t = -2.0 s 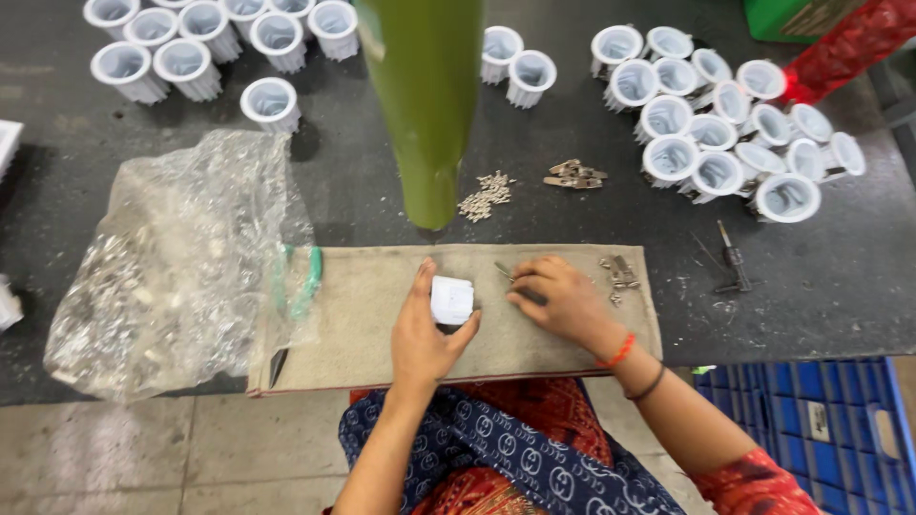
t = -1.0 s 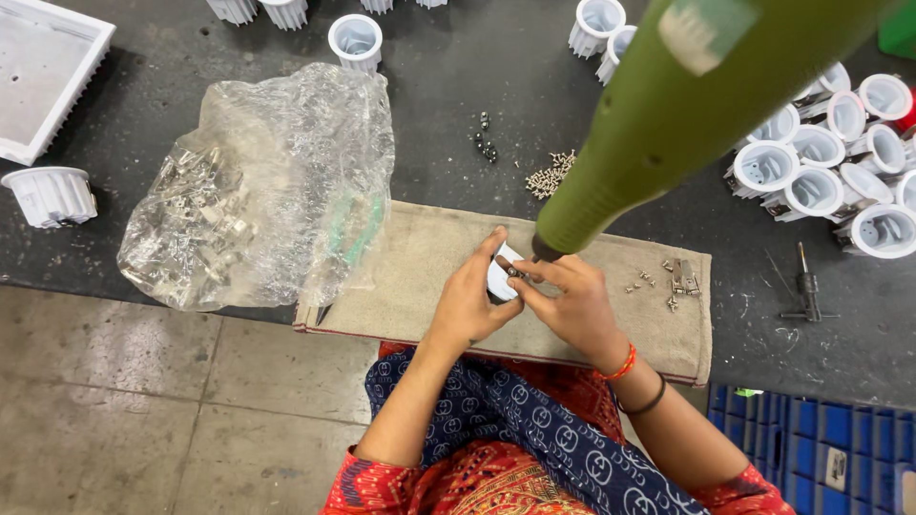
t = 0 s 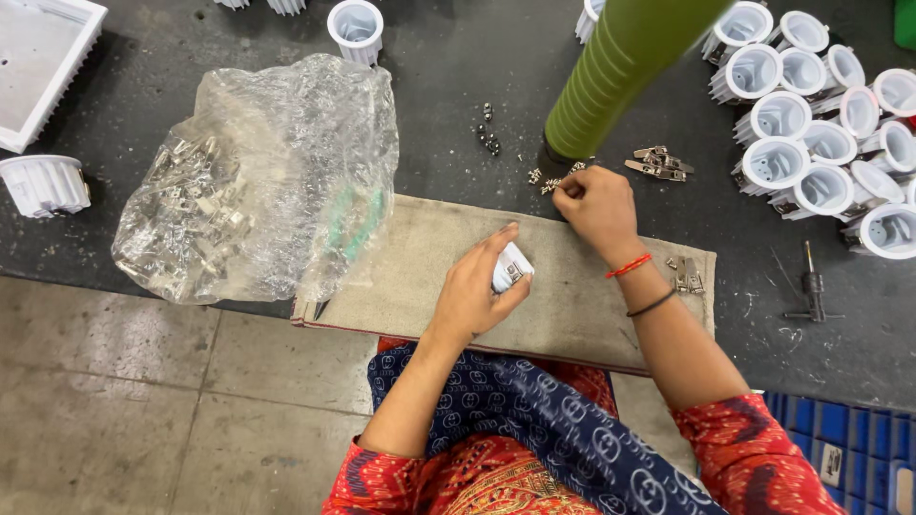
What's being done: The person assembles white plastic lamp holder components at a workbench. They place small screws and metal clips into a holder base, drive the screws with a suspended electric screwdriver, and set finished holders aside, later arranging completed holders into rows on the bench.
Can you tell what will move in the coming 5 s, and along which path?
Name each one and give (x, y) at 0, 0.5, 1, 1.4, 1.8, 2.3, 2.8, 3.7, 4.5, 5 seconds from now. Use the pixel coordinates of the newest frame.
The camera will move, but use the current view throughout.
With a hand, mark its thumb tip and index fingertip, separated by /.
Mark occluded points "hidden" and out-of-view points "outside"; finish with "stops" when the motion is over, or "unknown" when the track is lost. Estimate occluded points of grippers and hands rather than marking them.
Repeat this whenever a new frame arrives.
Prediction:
white plastic lamp holder: (511, 267) (510, 268) (514, 269) (524, 264) (526, 263) (532, 262) (534, 261) (548, 271) (515, 273) (516, 280)
green electric screwdriver: (623, 69) (623, 69) (623, 69) (623, 69) (745, 116) (735, 211) (731, 210) (733, 237) (760, 185) (707, 211)
metal spring clip: (512, 272) (516, 268) (523, 269) (527, 266) (529, 266) (535, 266) (537, 264) (550, 277) hidden hidden
left hand: (527, 278)/(515, 228) (531, 285)/(518, 227) (533, 281)/(521, 224) (540, 276)/(522, 222) (543, 275)/(525, 223) (549, 274)/(532, 224) (553, 273)/(535, 222) (562, 285)/(543, 233) (530, 292)/(508, 230) (528, 302)/(507, 242)
right hand: (560, 189)/(566, 184) (530, 285)/(524, 272) (532, 266)/(530, 259) (605, 182)/(592, 187) (643, 147)/(699, 98) (610, 225)/(639, 208) (602, 226)/(631, 208) (597, 246)/(626, 221) (594, 224)/(627, 197) (561, 250)/(589, 222)

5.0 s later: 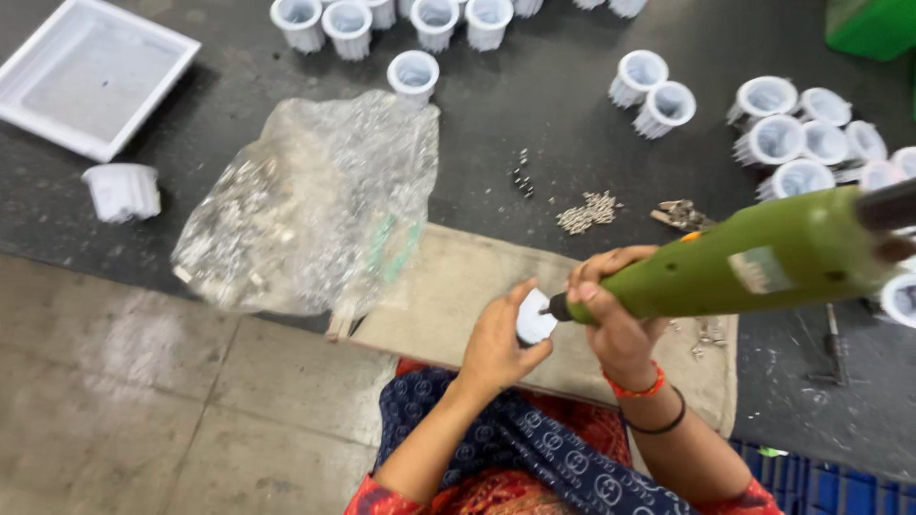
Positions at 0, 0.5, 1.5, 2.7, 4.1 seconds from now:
white plastic lamp holder: (534, 318) (521, 314) (496, 308) stops
green electric screwdriver: (730, 265) (577, 248) outside stops
left hand: (544, 341)/(528, 280) (500, 316)/(487, 261) (516, 320)/(495, 275) stops
right hand: (583, 291)/(612, 266) (464, 288)/(483, 270) (616, 236)/(590, 223) (607, 219)/(607, 195) (586, 293)/(590, 289)

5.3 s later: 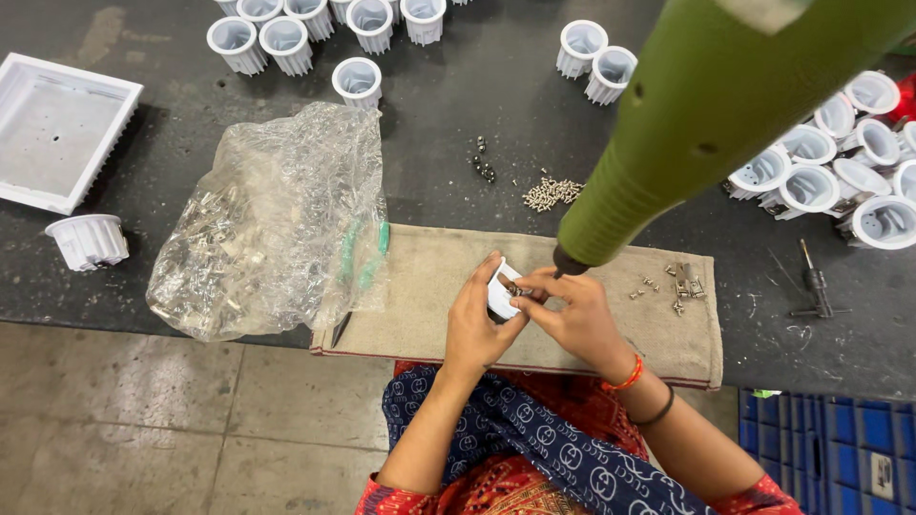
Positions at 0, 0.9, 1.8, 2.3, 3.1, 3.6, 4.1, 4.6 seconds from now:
white plastic lamp holder: (502, 290) (511, 293) (521, 289) (514, 294) (523, 288) (525, 285) (527, 285) (534, 283)
green electric screwdriver: (701, 100) (701, 100) (701, 100) (701, 100) (701, 100) (701, 100) (736, 81) (732, 165)
metal spring clip: (512, 288) (514, 296) (525, 294) (521, 293) (532, 286) stops
left hand: (524, 307)/(496, 255) (525, 302)/(511, 259) (540, 298)/(518, 250) (538, 306)/(518, 252) (545, 299)/(525, 246) (547, 298)/(526, 244) (547, 292)/(523, 245) (555, 293)/(530, 245)
right hand: (517, 305)/(518, 284) (544, 218)/(540, 211) (557, 216)/(558, 206) (537, 305)/(530, 292) (546, 284)/(539, 277) (548, 282)/(542, 274) (644, 127)/(677, 86) (599, 210)/(621, 187)

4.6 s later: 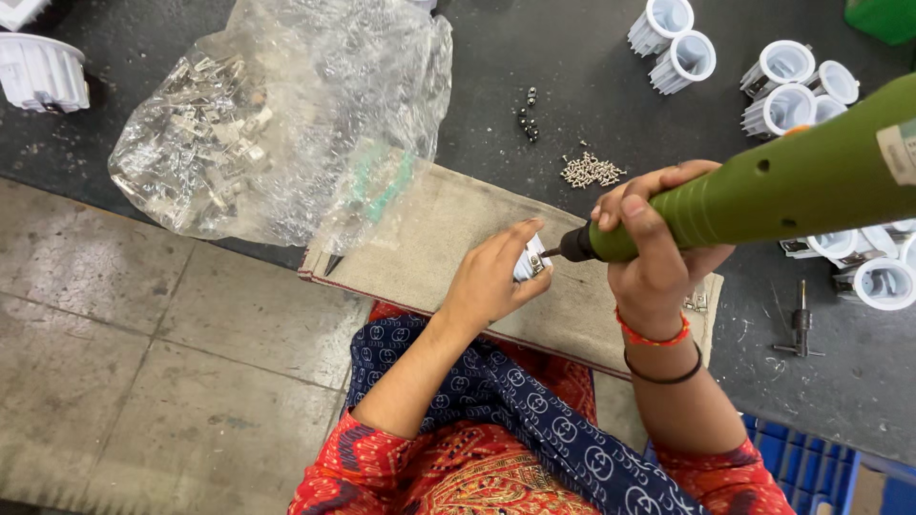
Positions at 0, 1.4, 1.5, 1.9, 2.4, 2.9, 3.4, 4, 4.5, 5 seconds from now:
white plastic lamp holder: (531, 259) (532, 258) (533, 258) (534, 258) (534, 259) (534, 258) (530, 257) (515, 258) stops
green electric screwdriver: (766, 193) (754, 226) (753, 227) (751, 225) (749, 218) (757, 216) (801, 170) (716, 80) stops
metal spring clip: (534, 263) (537, 263) (537, 263) (538, 263) (539, 263) (540, 262) (534, 261) (521, 259) stops
right hand: (636, 202)/(666, 185) (635, 224)/(667, 209) (635, 224)/(669, 208) (629, 220)/(663, 208) (633, 215)/(667, 202) (638, 216)/(673, 199) (634, 231)/(660, 197) (530, 271)/(536, 265) (519, 276)/(519, 265) (548, 272)/(527, 268)

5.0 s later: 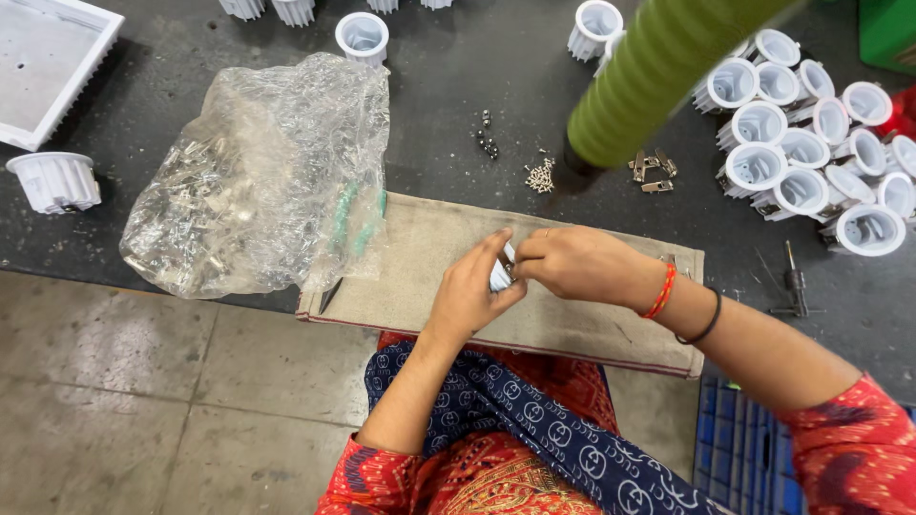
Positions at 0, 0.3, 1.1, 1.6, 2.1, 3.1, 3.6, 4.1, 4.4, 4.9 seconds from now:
white plastic lamp holder: (502, 267) (504, 267) (509, 273) (513, 272) (516, 268) (527, 267) (527, 268) (528, 267) (529, 268) (542, 275)
green electric screwdriver: (658, 74) (658, 74) (658, 74) (658, 74) (658, 74) (722, 205) (709, 204) (701, 204) (693, 202) (685, 216)
metal spring clip: (510, 267) (509, 267) (516, 273) (520, 269) (522, 267) (529, 272) (531, 271) (533, 271) (533, 270) (544, 277)
left hand: (522, 282)/(509, 228) (522, 284)/(511, 229) (529, 289)/(516, 235) (533, 286)/(516, 232) (537, 284)/(520, 229) (541, 279)/(522, 228) (544, 284)/(522, 229) (547, 277)/(524, 228) (547, 277)/(525, 227) (558, 284)/(535, 235)
right hand: (542, 276)/(521, 275) (547, 272)/(519, 277) (533, 278)/(526, 264) (531, 275)/(524, 268) (537, 276)/(529, 267) (614, 223)/(643, 202) (609, 220)/(637, 200) (610, 215)/(640, 193) (607, 216)/(639, 192) (614, 229)/(647, 209)

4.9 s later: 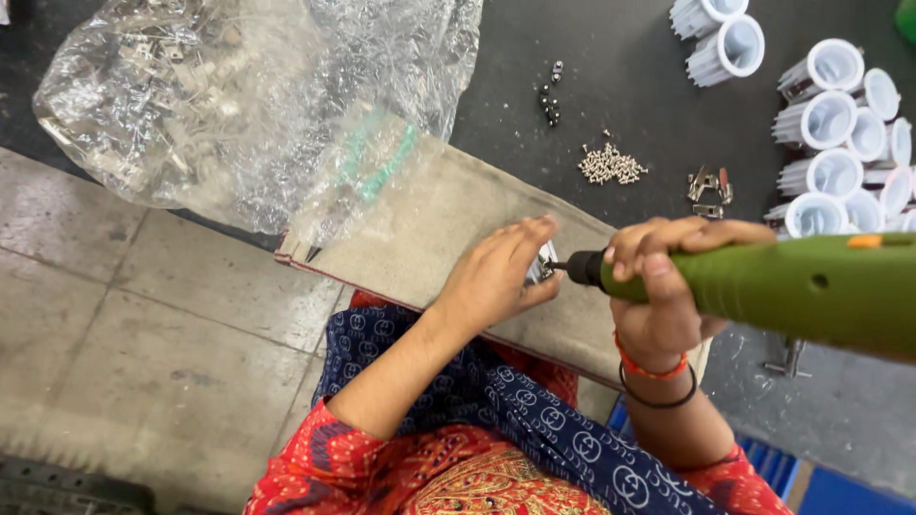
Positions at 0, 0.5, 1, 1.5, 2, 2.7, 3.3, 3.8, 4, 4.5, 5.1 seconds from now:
white plastic lamp holder: (541, 263) (541, 264) (504, 269) (497, 295) (754, 193) (834, 71) stops
green electric screwdriver: (780, 286) (789, 279) (841, 181) outside outside outside outside outside outside outside hidden
metal spring clip: (545, 267) (542, 272) (480, 257) hidden hidden hidden hidden hidden hidden hidden hidden
black round lid: hidden hidden hidden hidden hidden hidden (772, 123) (810, 125) (841, 125) (873, 128) (873, 128)
left hand: (557, 279)/(550, 221) (553, 282)/(547, 228) (495, 283)/(489, 217) (468, 247)/(471, 234) (458, 259)/(455, 236) (573, 121)/(597, 61) (504, 43)/(519, 16) (407, 64)/(390, 20) (517, 123)/(505, 67) (674, 130)/(728, 76) (648, 168)/(696, 163)
right hand: (656, 253)/(700, 243) (634, 260)/(674, 244) (573, 255)/(569, 212) (497, 301)/(486, 275) (696, 221)/(702, 206) (782, 81)/(781, 74) (795, 121)/(801, 114) (802, 109)/(841, 98) (790, 131)/(821, 99) (710, 220)/(717, 135) (710, 258)/(686, 193)

